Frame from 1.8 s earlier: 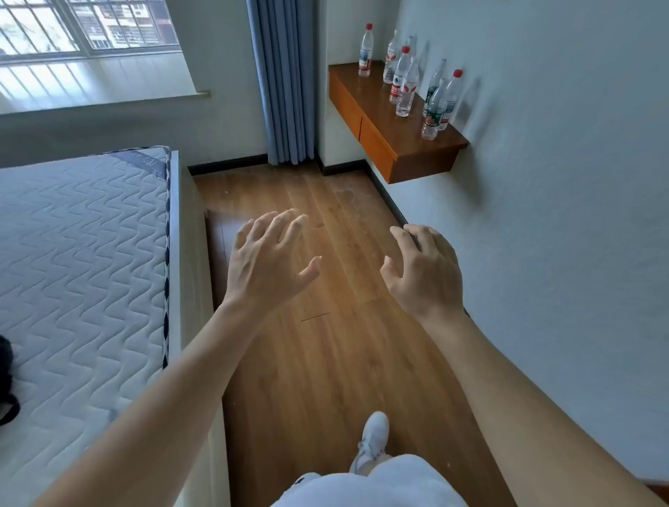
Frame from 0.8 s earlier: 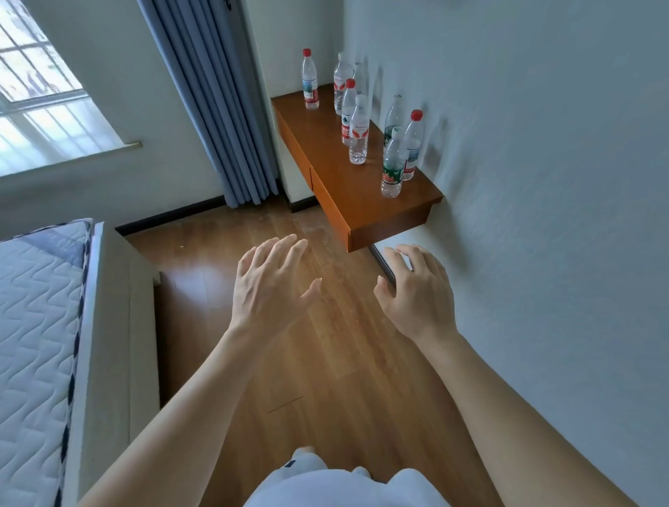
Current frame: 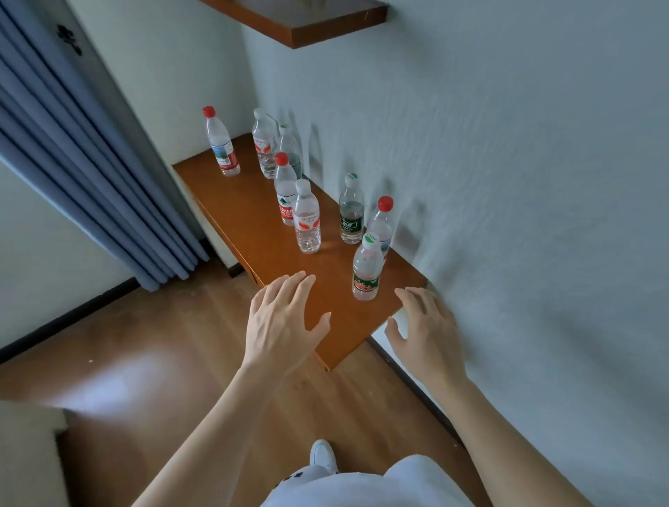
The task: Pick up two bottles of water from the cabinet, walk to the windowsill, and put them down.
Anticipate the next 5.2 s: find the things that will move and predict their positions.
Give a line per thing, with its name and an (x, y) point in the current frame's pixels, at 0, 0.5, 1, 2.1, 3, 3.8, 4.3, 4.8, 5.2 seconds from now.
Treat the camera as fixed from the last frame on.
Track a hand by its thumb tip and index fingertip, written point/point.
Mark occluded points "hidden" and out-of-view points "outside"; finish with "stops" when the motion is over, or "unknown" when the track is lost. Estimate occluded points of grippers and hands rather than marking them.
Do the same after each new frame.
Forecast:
water bottle with green label and white-green cap: (367, 271) (367, 271) (358, 261) (308, 217) (115, 356) outside outside outside outside
water bottle with red cap: (382, 227) (382, 227) (380, 231) (400, 201) (222, 262) outside outside outside outside
left hand: (329, 311)/(309, 278) (381, 286)/(349, 249) (378, 265)/(356, 244) (337, 204)/(306, 183) (144, 326)/(103, 331) outside outside outside outside
right hand: (391, 320)/(400, 296) (408, 272)/(417, 254) (371, 250)/(394, 229) (373, 213)/(397, 187) (193, 291)/(206, 252) outside outside outside outside

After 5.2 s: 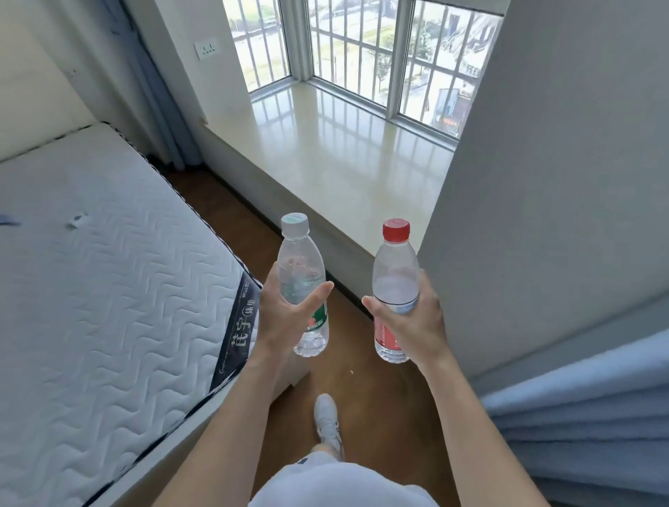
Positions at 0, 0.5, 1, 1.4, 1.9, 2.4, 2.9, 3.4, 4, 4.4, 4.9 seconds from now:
water bottle with green label and white-green cap: (302, 286) (268, 172) (225, 128) (193, 101) (171, 64) (125, 44) (116, 27) (174, 12) (227, 25) (241, 41) (270, 85)
water bottle with red cap: (395, 292) (341, 183) (287, 138) (243, 107) (218, 83) (179, 62) (172, 52) (217, 35) (253, 37) (262, 51) (282, 95)
left hand: (330, 284)/(306, 265) (289, 175)/(264, 164) (243, 134)/(222, 127) (207, 104)/(188, 109) (185, 72)/(169, 73) (139, 50)/(125, 53) (132, 36)/(119, 33) (185, 19)/(181, 16) (232, 33)/(233, 26) (245, 51)/(246, 42) (271, 91)/(273, 88)
right hand: (367, 301)/(392, 273) (315, 181)/(336, 169) (267, 136)/(281, 130) (229, 103)/(237, 100) (205, 80)/(209, 71) (162, 55)/(170, 52) (155, 46)/(164, 43) (204, 35)/(212, 29) (245, 42)/(253, 37) (255, 58)/(262, 52) (272, 96)/(284, 98)

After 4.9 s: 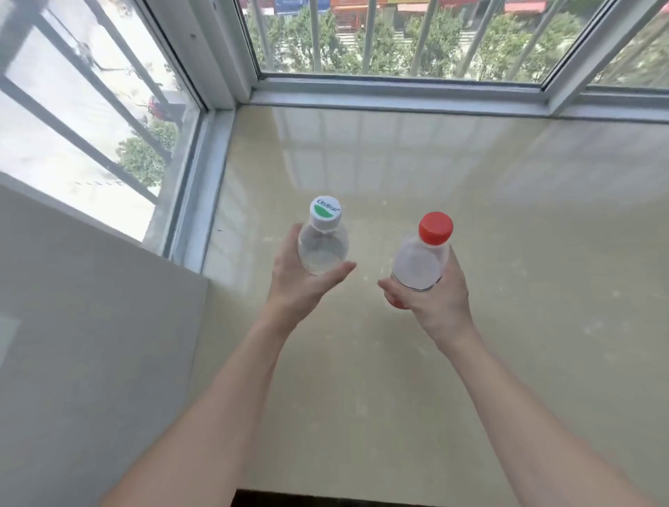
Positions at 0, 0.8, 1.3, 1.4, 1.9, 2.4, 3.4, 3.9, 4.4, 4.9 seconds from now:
water bottle with green label and white-green cap: (323, 243) (316, 260) (316, 262) (316, 262) (317, 292) (317, 292) hidden hidden hidden hidden
water bottle with red cap: (419, 262) (410, 266) (401, 264) (401, 264) (405, 277) (405, 277) (405, 277) hidden hidden hidden
left hand: (355, 264)/(325, 238) (335, 294)/(313, 260) (333, 301)/(313, 267) (333, 309)/(310, 266) (273, 339)/(244, 277) unknown
right hand: (378, 281)/(411, 256) (372, 296)/(392, 273) (369, 300)/(389, 276) (370, 305)/(391, 276) (487, 335)/(495, 286) unknown

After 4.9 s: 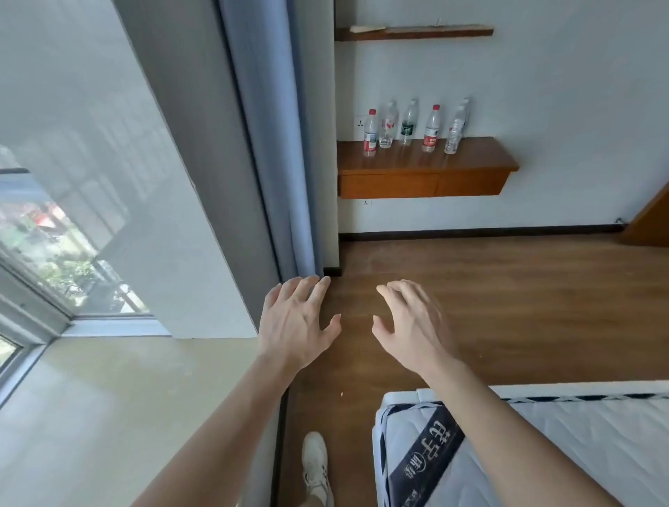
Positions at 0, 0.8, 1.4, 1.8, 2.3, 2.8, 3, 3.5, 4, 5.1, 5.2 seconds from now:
water bottle with red cap: (370, 134) (370, 134) (370, 134) (370, 134) (370, 134) (370, 134) (370, 134) (370, 130) (369, 108) (348, 114) (351, 118)
clear water bottle with white cap and red-white label: (388, 125) (388, 125) (388, 125) (388, 125) (388, 125) (388, 125) (388, 125) (385, 126) (390, 101) (356, 104) (355, 107)
left hand: (337, 316)/(323, 284) (347, 185)/(342, 173) (392, 142)/(386, 131) (395, 128)/(388, 119) (377, 130)/(368, 127) (376, 134)/(360, 129) (380, 131)/(364, 127) (381, 128)/(370, 122) (379, 105)/(368, 98) (357, 103)/(344, 105) (358, 106)/(344, 110)
right hand: (381, 320)/(385, 297) (373, 191)/(381, 179) (406, 144)/(414, 134) (412, 128)/(418, 119) (401, 120)/(405, 114) (390, 127)/(398, 121) (382, 129)/(396, 124) (377, 128)/(387, 124) (381, 99)/(388, 97) (356, 107)/(349, 102) (355, 113)/(347, 104)

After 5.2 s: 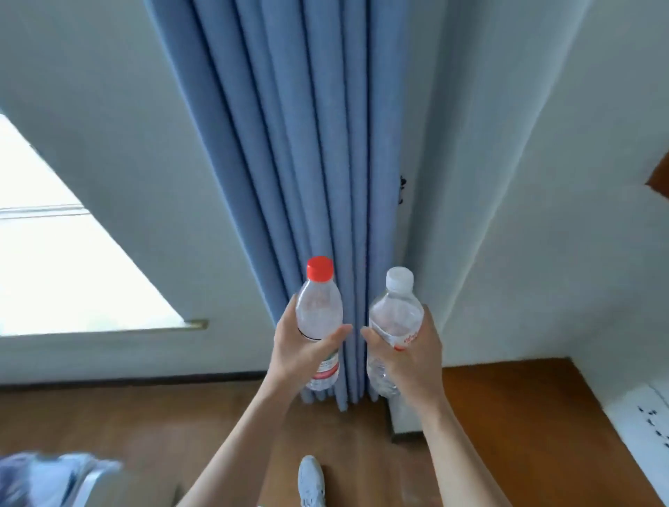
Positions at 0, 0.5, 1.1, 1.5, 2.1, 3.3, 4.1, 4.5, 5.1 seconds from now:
water bottle with red cap: (320, 323) (60, 400) outside outside outside outside outside outside outside
clear water bottle with white cap and red-white label: (394, 330) (157, 353) outside outside outside outside outside outside outside
left hand: (349, 330)/(327, 300) (103, 380)/(58, 372) outside outside outside outside outside outside outside
right hand: (362, 334)/(389, 306) (129, 372)/(159, 332) outside outside outside outside outside outside outside

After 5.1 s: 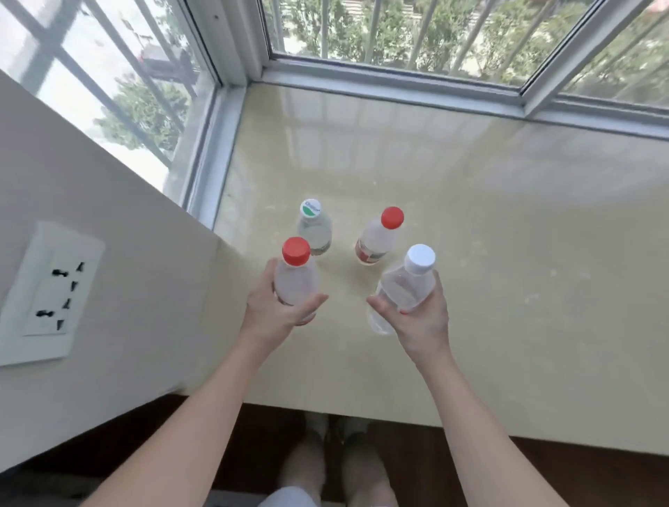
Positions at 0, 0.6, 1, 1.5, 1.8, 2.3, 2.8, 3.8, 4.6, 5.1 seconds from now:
water bottle with red cap: (297, 281) (308, 282) (312, 289) (313, 284) (313, 283) (314, 288) (314, 288) hidden hidden hidden
clear water bottle with white cap and red-white label: (403, 289) (377, 287) (378, 291) (377, 286) (377, 287) (376, 291) (376, 291) hidden hidden hidden
left hand: (326, 298)/(300, 272) (332, 297)/(312, 266) (328, 308)/(314, 282) (328, 306)/(316, 282) (326, 305)/(314, 281) (280, 314)/(274, 264) (286, 237)/(262, 163) outside unknown
right hand: (369, 300)/(398, 278) (349, 290)/(379, 277) (355, 306)/(380, 282) (355, 304)/(375, 282) (354, 306)/(374, 284) (384, 333)/(400, 289) (457, 260)/(465, 199) unknown

